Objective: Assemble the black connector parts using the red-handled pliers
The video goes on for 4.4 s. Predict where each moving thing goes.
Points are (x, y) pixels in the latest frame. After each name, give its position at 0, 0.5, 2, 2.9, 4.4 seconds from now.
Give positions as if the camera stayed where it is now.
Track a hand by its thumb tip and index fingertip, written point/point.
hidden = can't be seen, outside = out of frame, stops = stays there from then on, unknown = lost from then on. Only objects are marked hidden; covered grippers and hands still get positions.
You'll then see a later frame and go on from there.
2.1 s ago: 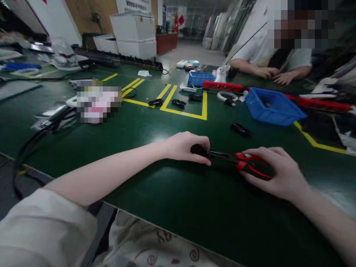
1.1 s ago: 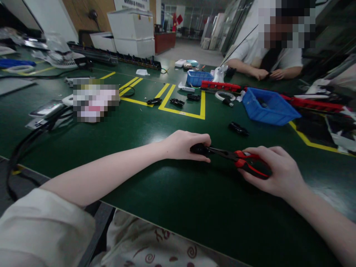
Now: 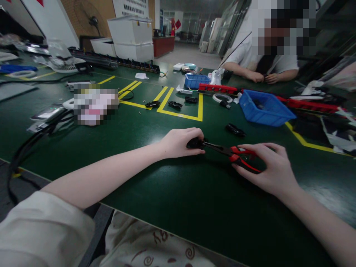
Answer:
red-handled needle-nose pliers: (236, 154) (234, 155) (237, 159) (232, 161) (230, 160)
black plastic connector: (195, 143) (195, 145) (196, 151) stops
left hand: (202, 152)/(200, 141) (201, 153)/(198, 143) (203, 163)/(204, 152) (200, 150)/(201, 152) (198, 149)/(201, 153)
right hand: (235, 162)/(237, 148) (235, 163)/(236, 148) (238, 166)/(238, 153) (233, 169)/(234, 156) (232, 168)/(232, 154)

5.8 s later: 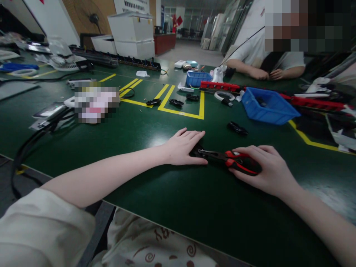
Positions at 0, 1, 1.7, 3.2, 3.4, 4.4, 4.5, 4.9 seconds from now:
red-handled needle-nose pliers: (231, 158) (231, 158) (230, 159) (232, 162) (232, 163) (235, 162) (235, 162) (238, 161)
left hand: (207, 162)/(206, 132) (206, 162)/(210, 138) (205, 160)/(203, 148) (199, 171)/(201, 154) (199, 170)/(206, 153) (201, 168)/(203, 153) (201, 169)/(204, 153) (204, 166)/(206, 151)

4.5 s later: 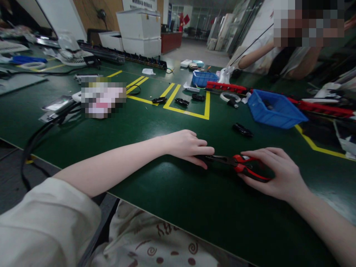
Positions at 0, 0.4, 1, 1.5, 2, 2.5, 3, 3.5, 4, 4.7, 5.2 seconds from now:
red-handled needle-nose pliers: (240, 163) (243, 163) (242, 163) (244, 160) (245, 159) (243, 159) (245, 158) (244, 158) (245, 157) (244, 156) (239, 157)
black plastic connector: (203, 158) (205, 155) (204, 155) (203, 152) (203, 150) (202, 150) (203, 148) (203, 147) (203, 146) (200, 147) (200, 146)
left hand: (206, 168)/(208, 153) (209, 166)/(211, 151) (209, 167)/(208, 153) (209, 164)/(208, 149) (209, 162)/(208, 148) (209, 161)/(207, 147) (210, 159)/(208, 146) (211, 158)/(209, 146) (211, 158)/(209, 146) (204, 154)/(209, 149) (203, 153)/(210, 149)
right hand: (242, 170)/(241, 155) (242, 169)/(242, 154) (242, 172)/(241, 156) (243, 167)/(244, 151) (245, 167)/(246, 153) (243, 166)/(244, 152) (244, 166)/(246, 152) (243, 165)/(245, 154) (244, 164)/(247, 152) (245, 162)/(250, 149) (242, 164)/(243, 149)

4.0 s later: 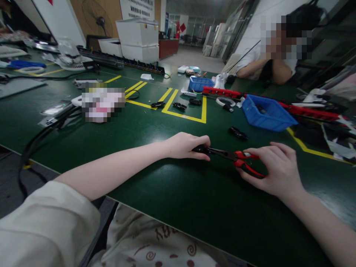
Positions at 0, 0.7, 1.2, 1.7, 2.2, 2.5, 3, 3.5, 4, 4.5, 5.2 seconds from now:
red-handled needle-nose pliers: (240, 159) (239, 157) (235, 159) (235, 159) (235, 158) (235, 158) (234, 158) (234, 159) (232, 158) (234, 158) (230, 160)
left hand: (209, 160)/(206, 149) (202, 157)/(206, 152) (201, 155)/(207, 151) (201, 156)/(210, 152) (200, 155)/(209, 150) (201, 155)/(208, 151) (200, 155)/(208, 151) (202, 151)/(207, 152) (202, 148)/(205, 151) stops
right hand: (240, 165)/(242, 154) (241, 164)/(244, 151) (237, 166)/(238, 152) (238, 165)/(238, 151) (237, 165)/(236, 150) (237, 166)/(236, 152) (236, 167)/(237, 153) (235, 167)/(236, 154) (234, 168)/(236, 154) (238, 166)/(240, 151) (232, 170)/(234, 157)

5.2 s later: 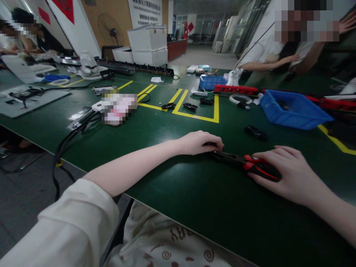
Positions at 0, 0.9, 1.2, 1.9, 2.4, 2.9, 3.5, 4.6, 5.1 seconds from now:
red-handled needle-nose pliers: (249, 162) (252, 161) (252, 161) (252, 162) (252, 161) (259, 159) (258, 157) (254, 164) (255, 163)
left hand: (217, 149)/(222, 151) (215, 149)/(221, 152) (215, 149)/(220, 152) (212, 159)/(226, 151) (215, 157)/(224, 149) (214, 157)/(219, 149) (217, 161)/(212, 152) (220, 166)/(214, 154) (218, 166)/(214, 154)
right hand: (252, 174)/(253, 159) (255, 169)/(258, 153) (255, 170)/(258, 154) (253, 172)/(254, 159) (254, 173)/(255, 158) (261, 168)/(262, 151) (261, 167)/(258, 150) (256, 172)/(251, 159) (256, 172)/(252, 158)

